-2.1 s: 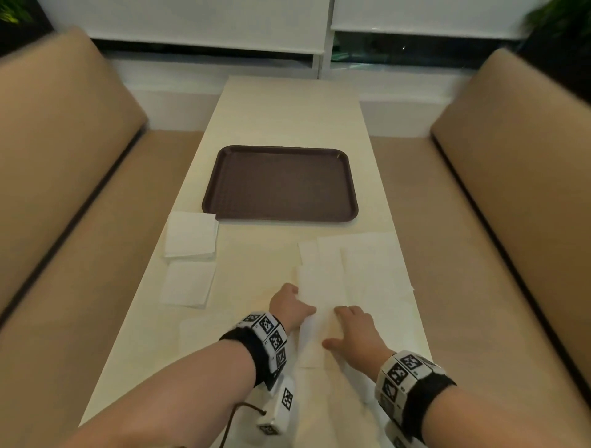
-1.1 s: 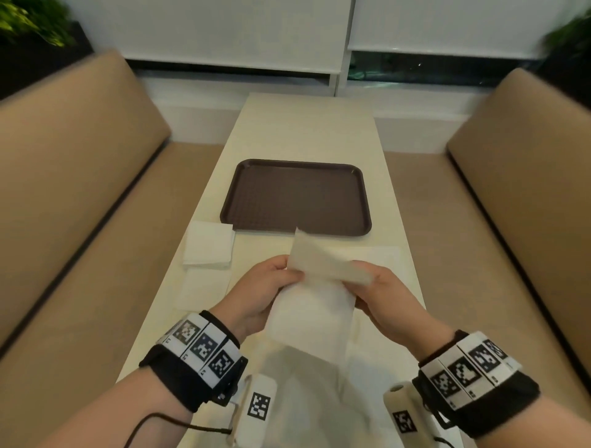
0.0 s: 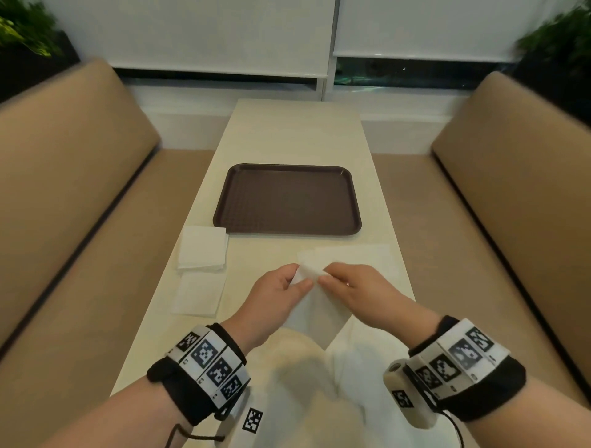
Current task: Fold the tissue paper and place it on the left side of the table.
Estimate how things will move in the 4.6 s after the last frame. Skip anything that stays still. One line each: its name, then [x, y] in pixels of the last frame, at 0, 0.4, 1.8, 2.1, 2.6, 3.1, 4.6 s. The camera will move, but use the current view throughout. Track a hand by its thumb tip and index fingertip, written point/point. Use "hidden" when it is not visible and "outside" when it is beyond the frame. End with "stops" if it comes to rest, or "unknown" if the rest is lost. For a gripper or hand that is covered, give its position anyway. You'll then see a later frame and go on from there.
white tissue paper: [319, 308] [299, 312] [199, 291] [198, 294] [192, 292] stops
white tissue paper: hidden hidden [248, 382] [248, 382] [248, 382] [248, 382] [340, 302]
left hand: [311, 276]/[318, 279] [293, 279]/[295, 284] [186, 284]/[183, 288] [183, 286]/[173, 283] [222, 291]/[211, 278] [250, 364]/[253, 350] [224, 336]/[212, 317]
right hand: [319, 277]/[323, 288] [324, 285]/[338, 303] [349, 319]/[343, 336] [353, 319]/[347, 336] [350, 324]/[354, 338] [312, 420]/[295, 399] [350, 313]/[346, 333]

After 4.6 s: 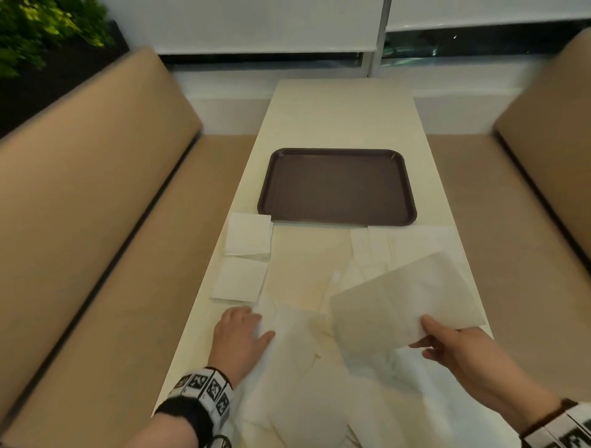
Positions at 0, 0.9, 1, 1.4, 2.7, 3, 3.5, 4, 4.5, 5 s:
white tissue paper: [403, 303] [397, 291] [398, 287] [400, 266] [383, 350] [362, 344] [246, 284] [240, 279] stops
left hand: [272, 326]/[259, 306] [265, 296]/[249, 282] [280, 279]/[268, 267] [375, 279]/[377, 278] [364, 283]/[365, 305] [338, 286]/[342, 303] [231, 269]/[229, 283] [229, 268]/[223, 272] [256, 323]/[251, 314] [251, 342]/[247, 326]
right hand: [416, 317]/[408, 337] [409, 305]/[395, 306] [406, 304]/[393, 309] [417, 261]/[406, 244] [374, 294]/[389, 316] [377, 306]/[383, 329] [382, 310]/[379, 324] [380, 332]/[374, 344] [343, 353]/[337, 353] [340, 395]/[328, 375]

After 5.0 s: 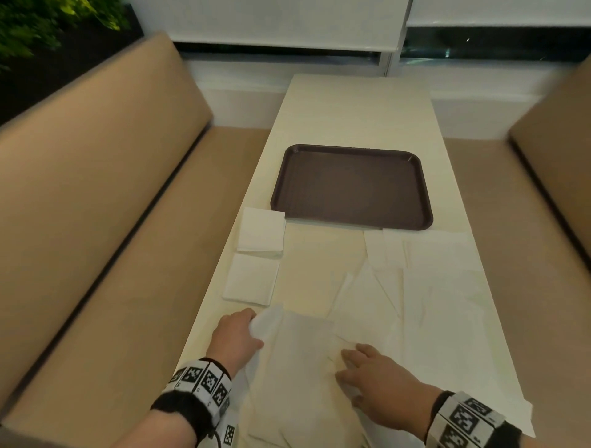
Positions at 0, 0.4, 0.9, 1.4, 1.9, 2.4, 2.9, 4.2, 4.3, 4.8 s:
white tissue paper: [253, 358] [261, 340] [296, 320] [406, 345] [399, 334] [403, 348] [417, 351] [376, 311] [386, 301] [401, 293]
left hand: [261, 340]/[258, 323] [260, 307]/[261, 313] [298, 293]/[295, 297] [343, 273]/[350, 270] [355, 284]/[366, 279] [346, 296]/[350, 290] [366, 288]/[368, 281] [352, 259]/[358, 265] [360, 250]/[365, 256] [375, 287]/[383, 288]
right hand: [353, 399]/[339, 378] [349, 391]/[326, 359] [342, 330]/[352, 285] [425, 298]/[409, 315] [426, 312]/[413, 330] [426, 312]/[411, 328] [427, 314]/[427, 339] [404, 301]/[417, 279] [395, 304]/[403, 270] [417, 272]/[402, 265]

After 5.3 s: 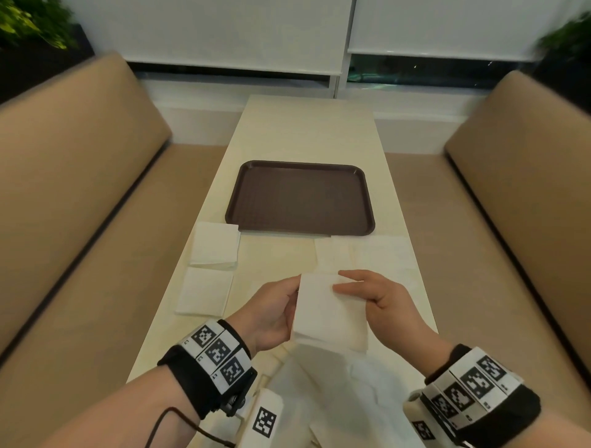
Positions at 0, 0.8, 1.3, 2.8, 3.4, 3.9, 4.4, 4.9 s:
white tissue paper: [331, 311] [316, 340] [248, 313] [206, 291] stops
white tissue paper: hidden hidden hidden [302, 322] [338, 300] [340, 316] [333, 320] [325, 328]
left hand: [315, 277]/[331, 287] [314, 289]/[317, 300] [226, 286]/[228, 292] [295, 319]/[279, 321] [312, 295]/[324, 286] [317, 287]/[328, 281] [305, 288]/[324, 304] [309, 281]/[301, 306]
right hand: [368, 299]/[329, 288] [316, 302]/[335, 319] [312, 309]/[310, 323] [320, 321]/[324, 325] [350, 289]/[336, 282] [358, 300]/[346, 300] [359, 304]/[341, 306] [351, 288]/[333, 284]

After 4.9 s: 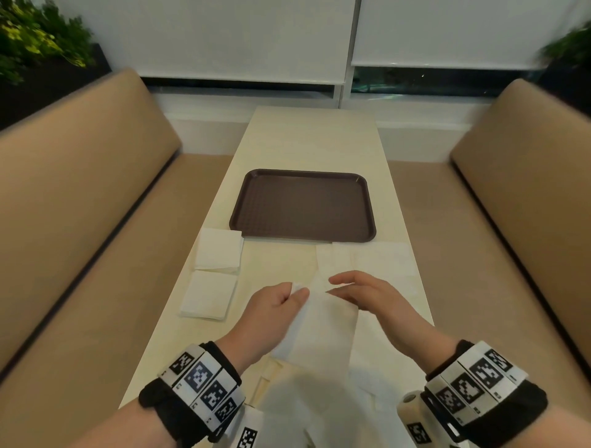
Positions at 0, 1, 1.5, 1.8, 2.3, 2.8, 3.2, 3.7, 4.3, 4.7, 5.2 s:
white tissue paper: [319, 331] [213, 292] [212, 294] [212, 294] [208, 291] stops
white tissue paper: hidden [247, 342] [247, 342] [247, 342] [247, 342] [249, 341] [303, 323] [325, 320] [344, 274] [339, 306] [338, 308]
left hand: [305, 285]/[298, 309] [198, 278]/[201, 279] [193, 283]/[192, 283] [198, 283]/[191, 282] [244, 329]/[234, 327] [244, 336]/[242, 308] [298, 313]/[282, 263] [315, 303]/[321, 298] [324, 277]/[331, 268] [311, 282]/[321, 280] [301, 281]/[314, 284]
right hand: [345, 292]/[328, 288] [347, 331]/[343, 348] [342, 334]/[338, 350] [336, 333]/[332, 348] [342, 339]/[339, 355] [330, 402]/[323, 390] [310, 300]/[302, 295] [344, 315]/[327, 283] [358, 279]/[345, 264] [352, 291]/[344, 288] [354, 289]/[340, 290]

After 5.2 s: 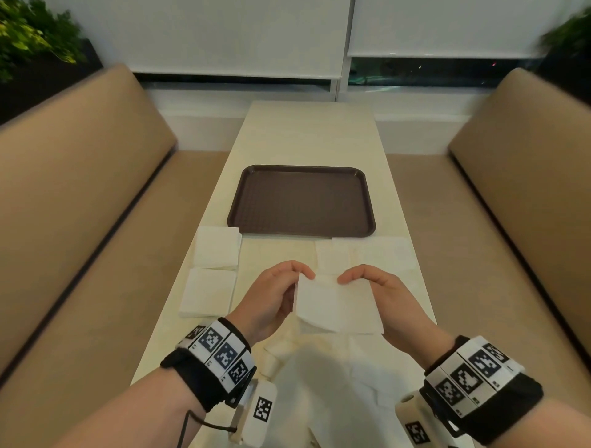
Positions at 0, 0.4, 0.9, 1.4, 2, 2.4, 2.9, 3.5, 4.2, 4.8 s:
white tissue paper: [338, 305] [322, 333] [301, 342] [237, 314] [213, 293] [207, 291] stops
white tissue paper: hidden hidden hidden hidden [289, 391] [289, 391] [292, 364] [318, 334] [304, 355] [304, 384]
left hand: [300, 278]/[314, 281] [306, 304]/[310, 282] [295, 298]/[299, 308] [219, 291]/[217, 304] [194, 278]/[189, 277] [239, 280]/[238, 275] [292, 352]/[285, 354] [306, 332]/[317, 330] [288, 321]/[299, 327] [298, 327]/[292, 352]
right hand: [355, 285]/[340, 286] [358, 298]/[336, 282] [317, 308]/[320, 323] [337, 321]/[336, 337] [338, 341]/[338, 355] [312, 372]/[327, 343] [317, 329]/[327, 331] [328, 312]/[313, 310] [335, 339]/[302, 332] [301, 330]/[309, 346]

